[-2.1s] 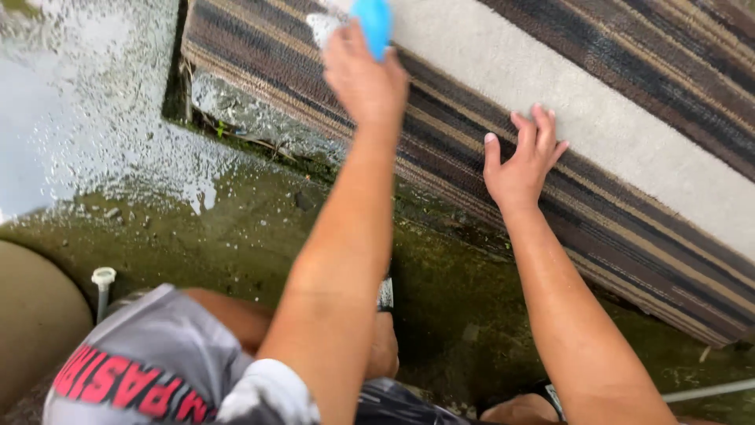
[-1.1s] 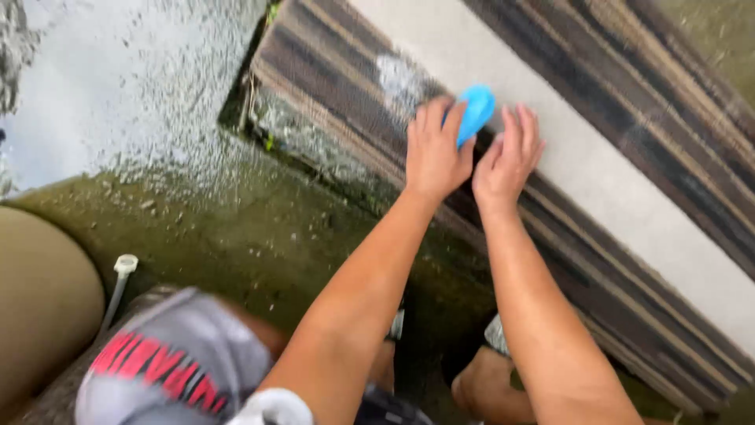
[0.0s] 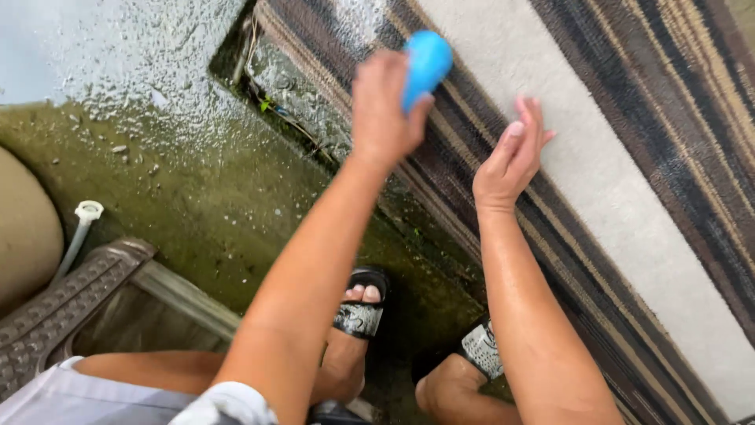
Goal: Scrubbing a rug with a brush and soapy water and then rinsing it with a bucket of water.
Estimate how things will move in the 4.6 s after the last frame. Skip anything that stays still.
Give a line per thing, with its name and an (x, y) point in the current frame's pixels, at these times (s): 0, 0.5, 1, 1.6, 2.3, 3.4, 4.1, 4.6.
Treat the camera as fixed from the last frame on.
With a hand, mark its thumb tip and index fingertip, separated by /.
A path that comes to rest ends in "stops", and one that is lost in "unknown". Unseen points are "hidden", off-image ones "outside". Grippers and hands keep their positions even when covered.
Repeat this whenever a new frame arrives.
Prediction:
blue scrub brush: (422, 71) (460, 146) (419, 82) (402, 12) (440, 34) outside (518, 23) outside
left hand: (426, 98)/(407, 56) (456, 175)/(457, 131) (420, 109)/(405, 61) (407, 43)/outside (443, 64)/(431, 8) (378, 19)/outside (510, 56)/(504, 2) outside
right hand: (519, 124)/(515, 100) (525, 122)/(507, 101) (453, 98)/(456, 76) (429, 92)/(432, 68) (444, 93)/(447, 60) (524, 116)/(535, 98) (593, 134)/(592, 106) (583, 133)/(589, 107)

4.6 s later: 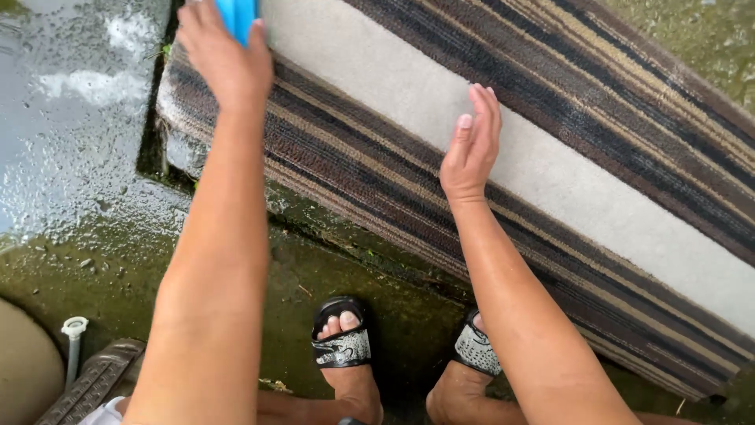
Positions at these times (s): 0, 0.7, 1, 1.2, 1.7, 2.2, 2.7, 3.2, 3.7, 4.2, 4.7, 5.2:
blue scrub brush: (238, 12) (345, 14) (459, 62) (387, 0) (465, 21) (493, 37) outside outside outside outside (223, 5) (277, 36)
left hand: (255, 28)/outside (357, 40)/outside (453, 99)/(449, 47) (394, 29)/outside (456, 62)/(445, 7) (482, 85)/(473, 33) outside outside (438, 38)/outside outside (242, 14)/outside (308, 62)/(266, 29)
right hand: (467, 115)/(471, 89) (448, 113)/(465, 81) (460, 111)/(488, 76) (455, 111)/(481, 75) (452, 108)/(484, 72) (476, 107)/(497, 76) (443, 17)/outside (481, 28)/outside (468, 28)/outside (461, 28)/outside (439, 44)/(467, 3) (378, 134)/(381, 112)

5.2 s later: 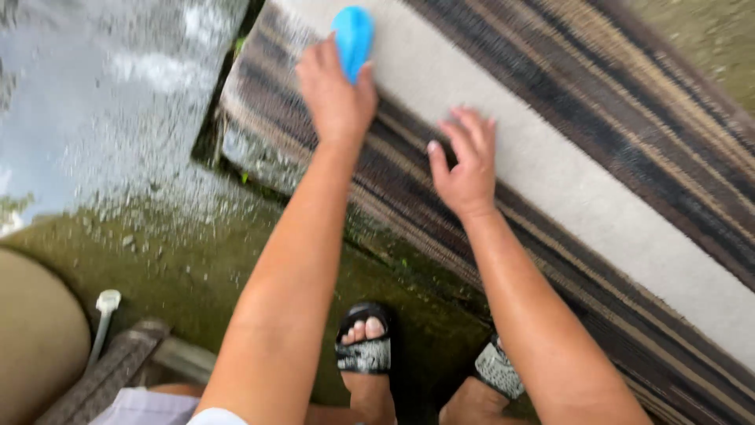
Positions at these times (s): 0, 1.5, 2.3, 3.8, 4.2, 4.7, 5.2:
blue scrub brush: (352, 44) (363, 90) stops

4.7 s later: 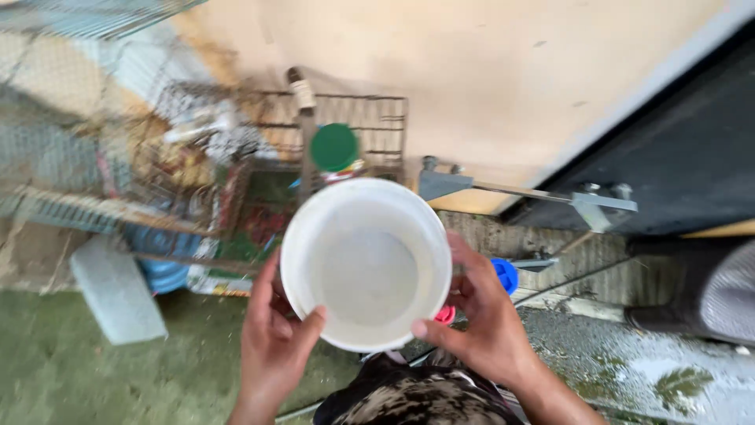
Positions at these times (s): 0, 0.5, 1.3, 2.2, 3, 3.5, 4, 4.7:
small white plastic bucket: (366, 264) (661, 292) outside outside outside outside outside outside
left hand: (320, 307)/(276, 248) (638, 288)/(626, 223) outside outside outside outside outside outside
right hand: (419, 326)/(447, 243) outside outside outside outside outside outside outside

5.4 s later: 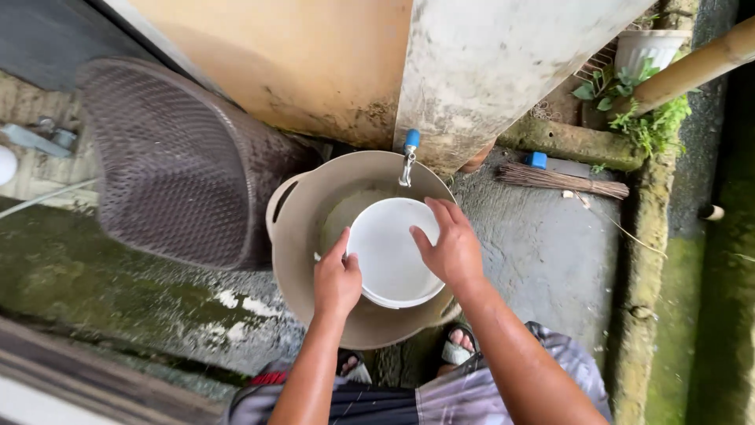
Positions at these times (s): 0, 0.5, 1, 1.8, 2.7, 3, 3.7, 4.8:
small white plastic bucket: (398, 253) (395, 214) (398, 222) (401, 228) (404, 217) (402, 215) (407, 210) (398, 210)
metal faucet lever handle: (408, 164) (408, 164) (413, 170) (427, 163) (427, 163) (427, 163) (422, 172) (424, 163)
left hand: (353, 256)/(346, 228) (359, 214)/(353, 192) (362, 218)/(358, 196) (358, 224)/(356, 203) (369, 217)/(358, 197) (368, 220)/(354, 197) (373, 218)/(355, 195) (364, 215)/(351, 194)
right hand: (413, 229)/(429, 199) (403, 199)/(410, 176) (416, 188)/(416, 176) (422, 219)/(436, 199) (436, 213)/(453, 181) (430, 207)/(459, 160) (446, 204)/(436, 180) (434, 217)/(444, 190)

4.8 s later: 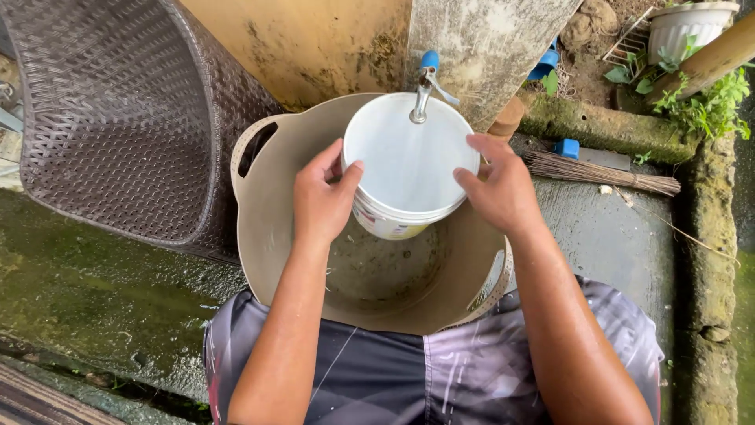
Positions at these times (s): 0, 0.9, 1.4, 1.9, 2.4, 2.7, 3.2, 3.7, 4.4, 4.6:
small white plastic bucket: (408, 164) (395, 199) (412, 196) (403, 206) (407, 200) (407, 188) (402, 189) (402, 190) (402, 152) (397, 155)
left hand: (362, 167)/(346, 142) (349, 205)/(342, 172) (378, 208)/(377, 178) (359, 204)/(356, 175) (364, 201)/(362, 173) (362, 197)/(359, 167) (356, 201)/(363, 169) (356, 196)/(342, 154) (357, 168)/(335, 139) (352, 169)/(331, 141)
right hand: (458, 175)/(472, 141) (432, 215)/(439, 179) (457, 214)/(458, 176) (442, 223)/(450, 181) (443, 212)/(456, 172) (443, 206)/(453, 161) (443, 210)/(440, 168) (443, 204)/(443, 164) (455, 165)/(466, 96) (449, 165)/(457, 98)

